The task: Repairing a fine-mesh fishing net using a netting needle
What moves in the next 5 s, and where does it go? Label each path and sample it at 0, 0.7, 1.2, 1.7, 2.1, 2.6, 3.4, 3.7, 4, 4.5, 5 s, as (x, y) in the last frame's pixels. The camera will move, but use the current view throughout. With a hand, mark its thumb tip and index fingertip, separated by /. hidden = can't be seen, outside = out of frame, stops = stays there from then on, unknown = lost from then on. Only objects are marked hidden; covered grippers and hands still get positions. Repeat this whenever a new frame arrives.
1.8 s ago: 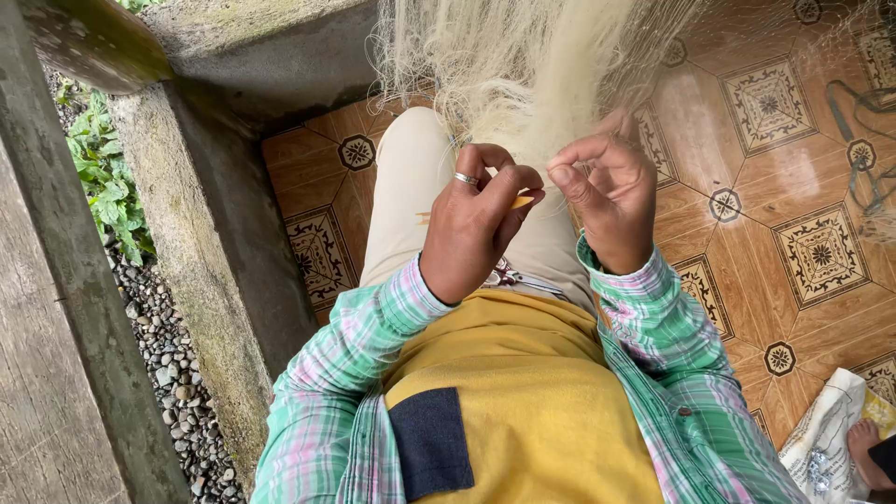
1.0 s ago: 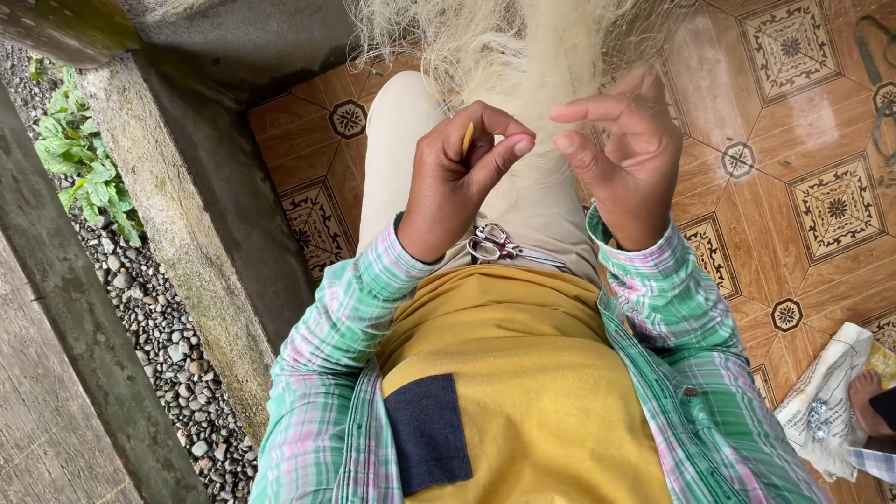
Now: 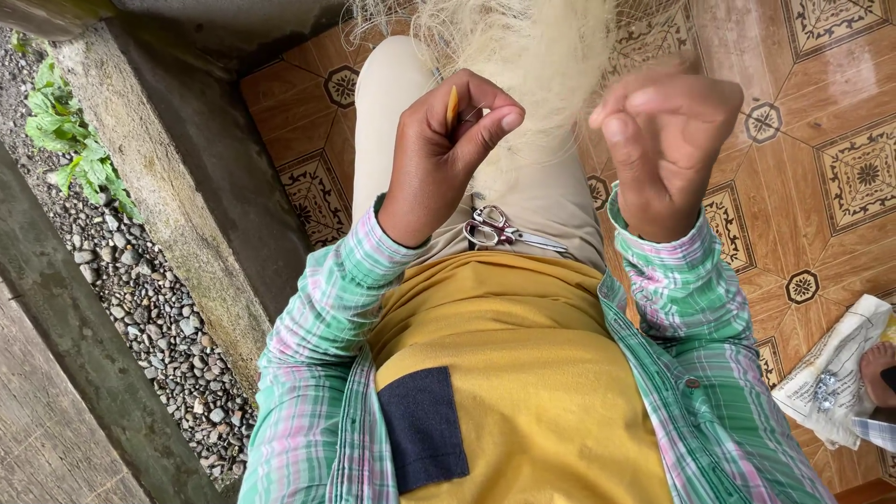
yellow-orange netting needle: (451, 111) (465, 109) (466, 108) (423, 112) (407, 106) (408, 112) (391, 77) (422, 103) (436, 103) (446, 106) (461, 122)
cream fine-mesh fishing net: (529, 67) (523, 55) (542, 54) (523, 41) (524, 60) (518, 53) (533, 74) (528, 72) (517, 57) (520, 51) (526, 47)
left hand: (519, 113)/(506, 124) (531, 107)/(518, 121) (533, 107)/(519, 121) (489, 105)/(477, 118) (473, 100)/(460, 113) (474, 108)/(460, 123) (461, 82)/(450, 95) (493, 106)/(480, 112) (499, 100)/(488, 113) (504, 101)/(490, 111) (520, 115)/(506, 121)
right hand: (616, 112)/(647, 102) (622, 90)/(603, 121) (681, 99)/(740, 81) (657, 114)/(711, 113) (499, 184)/(504, 199) (550, 109)/(549, 112) (578, 97)/(574, 30) (555, 107)/(546, 104) (592, 134)/(579, 141) (597, 89)/(631, 86) (573, 116)/(560, 57)

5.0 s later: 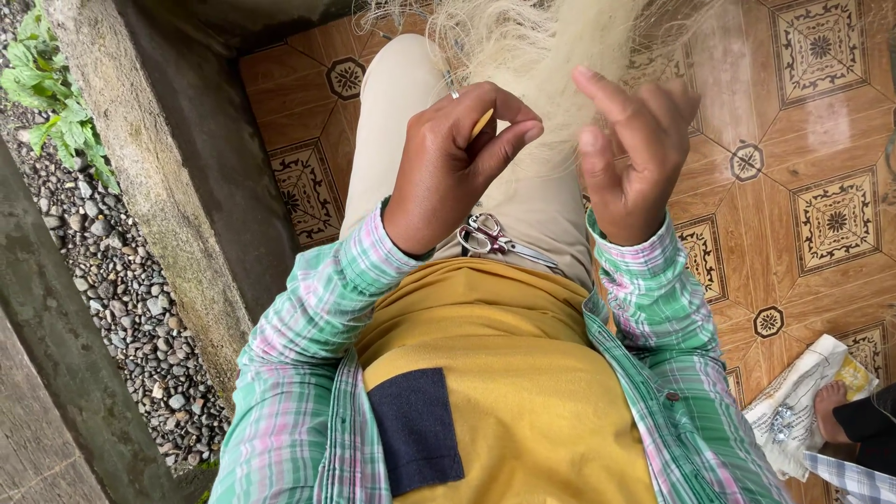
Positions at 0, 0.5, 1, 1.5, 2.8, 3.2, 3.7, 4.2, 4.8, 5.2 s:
yellow-orange netting needle: (480, 125) (490, 160) (505, 184) (518, 182) (527, 184) (537, 174) (524, 94) (508, 105) (489, 124) (483, 132)
cream fine-mesh fishing net: (553, 59) (549, 62) (548, 65) (553, 57) (564, 63) (579, 56) (580, 54) (567, 39) stops
left hand: (539, 125)/(524, 129) (548, 148)/(544, 115) (547, 162)/(546, 160) (554, 166)/(554, 163) (605, 183)/(600, 173) (581, 155)/(576, 150) (602, 115)/(577, 43) (565, 88)/(542, 97) (543, 98)/(527, 112) (538, 107)/(524, 116)
right hand: (592, 132)/(582, 72) (615, 132)/(596, 133) (614, 132)/(593, 136) (655, 133)/(637, 172) (663, 116)/(687, 128) (684, 120)/(687, 116) (676, 110)/(679, 108) (773, 94)/(787, 69) (711, 50)/(785, 15) (740, 51)/(736, 45)

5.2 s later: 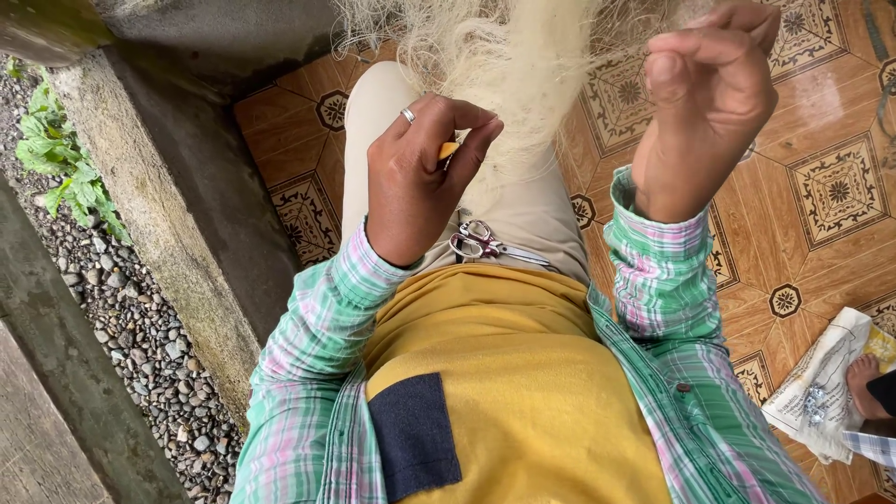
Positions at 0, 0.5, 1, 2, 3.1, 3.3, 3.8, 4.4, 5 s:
yellow-orange netting needle: (445, 150) (486, 141) (491, 148) (478, 148) (469, 210) (473, 205) (499, 207) (505, 211) (498, 207)
cream fine-mesh fishing net: (511, 63) (517, 65) (524, 69) (540, 1) (504, 65) stops
left hand: (492, 121)/(480, 131) (531, 110)/(519, 118) (534, 121)/(523, 128) (522, 133)/(511, 134) (552, 198)/(539, 190) (558, 190)/(543, 184) (588, 197)/(563, 190) (595, 205)/(567, 199) (571, 207)/(552, 205)
right hand: (660, 50)/(661, 45) (667, 86)/(660, 79) (758, 86)/(767, 64) (723, 102)/(756, 109) (659, 115)/(624, 156) (636, 132)/(604, 133) (632, 135)/(577, 129) (628, 124)/(596, 115) (613, 131)/(581, 128)

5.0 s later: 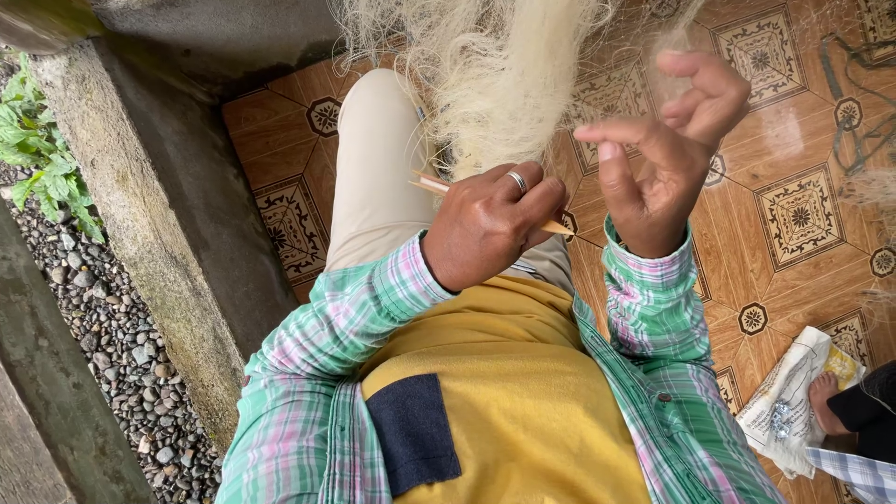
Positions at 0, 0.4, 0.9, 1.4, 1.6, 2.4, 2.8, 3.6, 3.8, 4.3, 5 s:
yellow-orange netting needle: (496, 206) (495, 208) (464, 202) (456, 199) (455, 197) (471, 204) (476, 205) (490, 207) (492, 206) (489, 205) (398, 158)
cream fine-mesh fishing net: (504, 73) (509, 70) (530, 72) (530, 75) (530, 73) (514, 67) (512, 68) (517, 68) (515, 66) (522, 63) (524, 81)
left hand: (566, 208)/(547, 206) (570, 215)/(549, 208) (527, 185)/(505, 198) (514, 178)/(497, 193) (514, 176)/(495, 192) (536, 189)/(511, 202) (546, 197)/(524, 202) (563, 212)/(535, 203) (565, 209)/(537, 199) (563, 215)/(539, 185) (345, 107)/(417, 89)
right hand: (609, 135)/(578, 131) (606, 145)/(579, 136) (597, 147)/(564, 142) (609, 153)/(582, 137) (611, 160)/(562, 149) (594, 158)/(556, 153) (590, 164)/(569, 163) (574, 166)/(549, 153) (569, 164)/(547, 157) (562, 161)/(555, 158) (591, 137)/(584, 137)

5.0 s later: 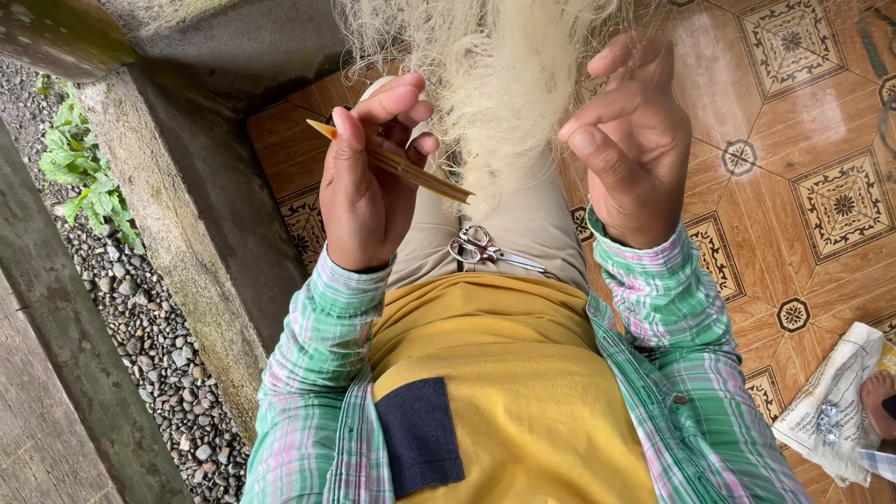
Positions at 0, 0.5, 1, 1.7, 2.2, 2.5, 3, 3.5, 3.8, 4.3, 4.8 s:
yellow-orange netting needle: (392, 162) (390, 198) (423, 149) (461, 140) (476, 122) (596, 175) (601, 327) (615, 344) (533, 191) (515, 152) (541, 154)
cream fine-mesh fishing net: (507, 81) (503, 77) (504, 61) (507, 56) (507, 42) (495, 73) (493, 78) (490, 81) (499, 80) (498, 77) (501, 70)
left hand: (339, 116)/(408, 95) (324, 137)/(370, 156) (483, 126)/(478, 135) (516, 127)/(509, 132) (562, 135)/(590, 128) (653, 291)/(666, 302) (628, 405)/(648, 401) (602, 352)/(626, 335) (530, 206)/(518, 191) (509, 159)/(496, 164) (540, 158)/(554, 116)
right hand: (576, 133)/(572, 133) (572, 124)/(570, 126) (551, 131)/(547, 135) (556, 135)/(556, 135) (551, 127)/(554, 136) (557, 129)/(549, 136) (555, 128)/(552, 129) (561, 115)/(556, 120) (567, 124)/(559, 128) (566, 129)/(559, 132) (559, 126)/(556, 119)

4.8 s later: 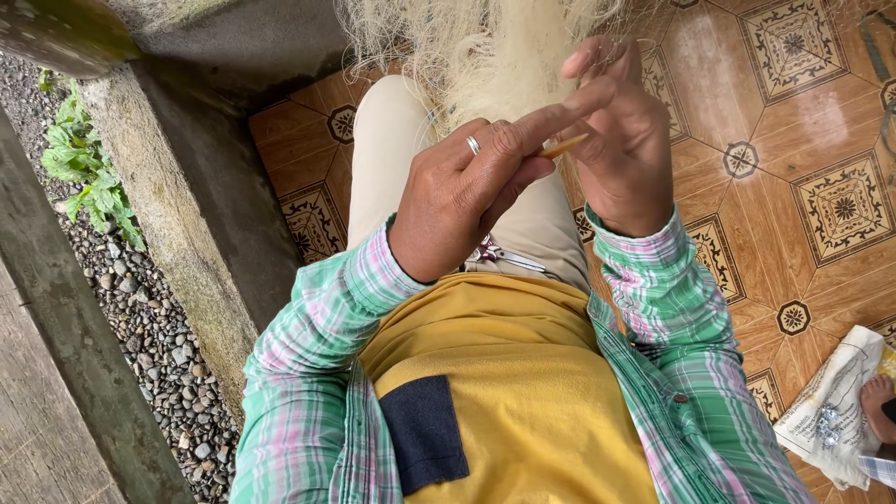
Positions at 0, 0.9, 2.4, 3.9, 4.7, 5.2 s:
yellow-orange netting needle: (546, 153) (405, 268) (474, 169) (445, 206) (480, 187) (470, 175)
cream fine-mesh fishing net: (507, 67) (502, 75) (490, 69) (492, 73) (487, 73) (478, 72)
left hand: (545, 156)/(560, 114) (406, 267)/(442, 273) (507, 153)/(499, 157) (492, 196)/(494, 197) (499, 186)/(498, 189) (498, 169)/(487, 182)
right hand: (565, 124)/(561, 117) (548, 102)/(548, 107) (524, 125)/(524, 126) (540, 139)/(537, 136) (521, 116)/(524, 125) (529, 103)/(531, 105)

